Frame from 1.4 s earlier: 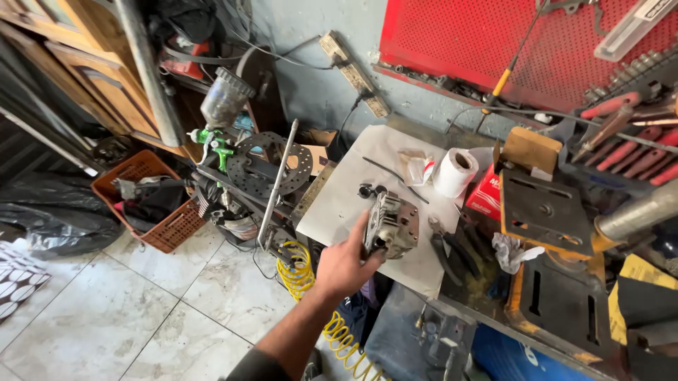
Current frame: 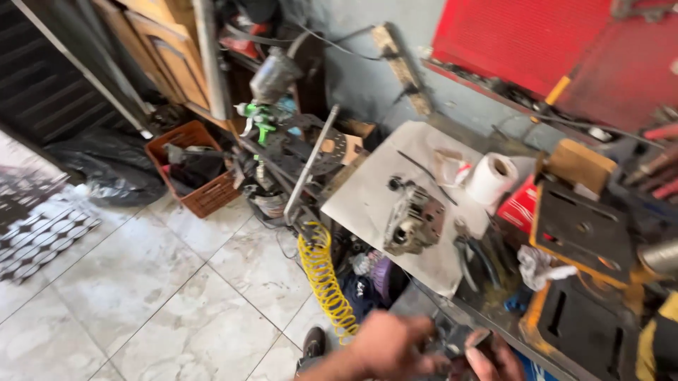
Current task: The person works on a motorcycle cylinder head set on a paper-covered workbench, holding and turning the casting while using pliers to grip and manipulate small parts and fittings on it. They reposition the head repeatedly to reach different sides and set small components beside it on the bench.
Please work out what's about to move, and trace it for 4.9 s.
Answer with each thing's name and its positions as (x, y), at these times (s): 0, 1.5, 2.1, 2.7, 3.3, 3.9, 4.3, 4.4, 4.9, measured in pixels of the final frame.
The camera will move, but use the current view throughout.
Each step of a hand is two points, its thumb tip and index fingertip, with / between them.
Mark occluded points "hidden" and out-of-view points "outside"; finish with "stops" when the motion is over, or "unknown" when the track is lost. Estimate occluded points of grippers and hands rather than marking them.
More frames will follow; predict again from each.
finned metal cylinder head: (414, 221) (428, 238) (418, 232) (420, 226) (417, 221) stops
short black rubber hose: hidden (438, 281) (442, 259) (455, 252) (455, 246) (446, 249) stops
left hand: (422, 347)/(414, 329) (428, 249)/(411, 195) (425, 217)/(425, 190) (426, 212)/(431, 190) (422, 205)/(430, 185) (420, 203)/(429, 183) (417, 201)/(422, 199) (417, 202)/(419, 202) (415, 204)/(417, 202)
right hand: (472, 353)/(473, 341) (450, 292)/(440, 302) (442, 261)/(441, 271) (449, 249)/(441, 260) (447, 242)/(445, 251) (438, 240)/(429, 254) (431, 241)/(423, 256) stops

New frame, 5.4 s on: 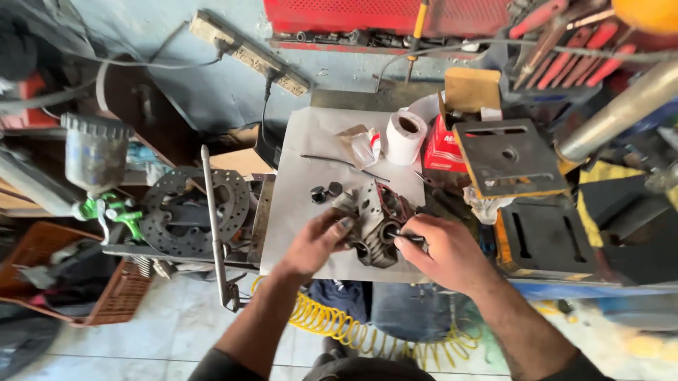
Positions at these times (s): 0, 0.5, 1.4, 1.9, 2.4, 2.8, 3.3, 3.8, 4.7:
finned metal cylinder head: (373, 222) (381, 228) (388, 233) (382, 223) (379, 221) (379, 227) (375, 229) stops
short black rubber hose: (411, 238) (380, 259) (395, 259) (413, 259) (394, 262) (414, 276) (421, 270) (422, 270) (387, 273)
left hand: (348, 223)/(356, 214) (364, 231)/(368, 224) (367, 237)/(368, 233) (362, 232)/(362, 222) (377, 231)/(360, 217) (359, 274)/(345, 210) (362, 275)/(347, 206) (364, 276)/(345, 206) (362, 279)/(345, 212)
right hand: (398, 243)/(406, 237) (384, 258)/(392, 245) (390, 257)/(401, 254) (400, 260)/(408, 256) (412, 258)/(399, 294) (437, 286)/(416, 305) (441, 278)/(428, 291) (447, 275)/(435, 295) (433, 239)/(436, 231)

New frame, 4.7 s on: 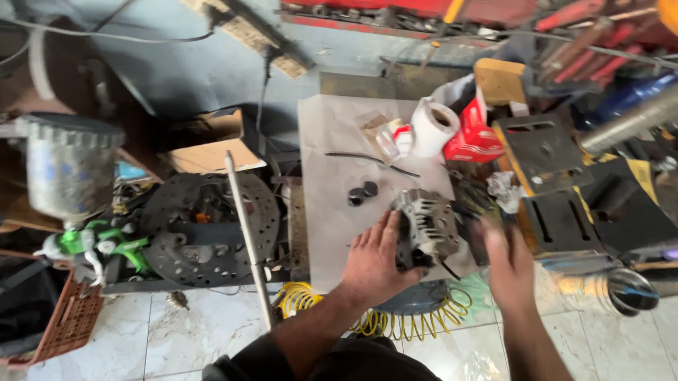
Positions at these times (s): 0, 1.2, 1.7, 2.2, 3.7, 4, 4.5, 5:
finned metal cylinder head: (426, 228) (418, 225) (413, 225) (411, 220) (417, 219) (432, 218) (412, 220) (416, 231)
short black rubber hose: (449, 271) (381, 259) (384, 263) (401, 259) (433, 274) (472, 281) (472, 281) (433, 270)
left hand: (420, 278)/(393, 211) (380, 211)/(386, 193) (386, 273)/(369, 271) (390, 256)/(386, 268) (402, 253)/(388, 258) (431, 251)/(403, 212) (426, 261)/(391, 231) (406, 277)/(387, 230)
right hand: (487, 234)/(480, 225) (465, 225)/(463, 195) (438, 200)/(426, 188) (439, 192)/(424, 184) (427, 182)/(414, 181) (422, 178)/(410, 181) (418, 177)/(401, 174) (446, 274)/(432, 284)

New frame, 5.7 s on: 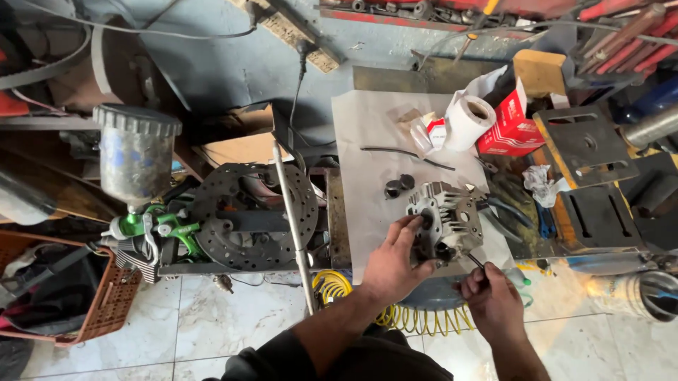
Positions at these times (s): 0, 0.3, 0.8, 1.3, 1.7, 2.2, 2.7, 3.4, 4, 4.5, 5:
short black rubber hose: (476, 261) (477, 262) (478, 260) (476, 259) (475, 257) (476, 257) (476, 260) (481, 259) (476, 256) (474, 260) (462, 257)
right hand: (492, 266)/(483, 281) (494, 262)/(481, 288) (495, 257)/(487, 279) (492, 259)/(485, 275) (492, 260)/(486, 274) (494, 258)/(484, 274) (492, 255)/(486, 277) (500, 260)/(485, 283) (489, 258)/(479, 276) (490, 259)/(478, 278) (477, 259)/(466, 278)

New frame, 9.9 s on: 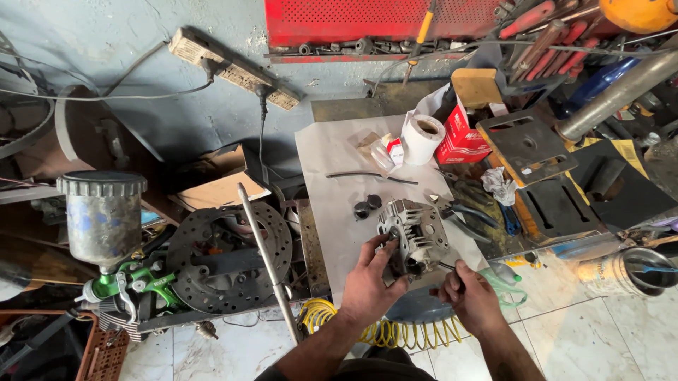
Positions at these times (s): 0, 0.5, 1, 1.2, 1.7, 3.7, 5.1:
finned metal cylinder head: (412, 236) (414, 236) (415, 234) (413, 235) (414, 235) (446, 228) (421, 232)
short black rubber hose: (446, 267) (444, 269) (442, 267) (446, 265) (446, 265) (479, 263) hidden
left hand: (405, 281)/(393, 240) (406, 282)/(382, 231) (407, 280)/(383, 230) (405, 280)/(382, 229) (406, 280)/(384, 230) (455, 259)/(444, 230) (423, 224)/(387, 201)

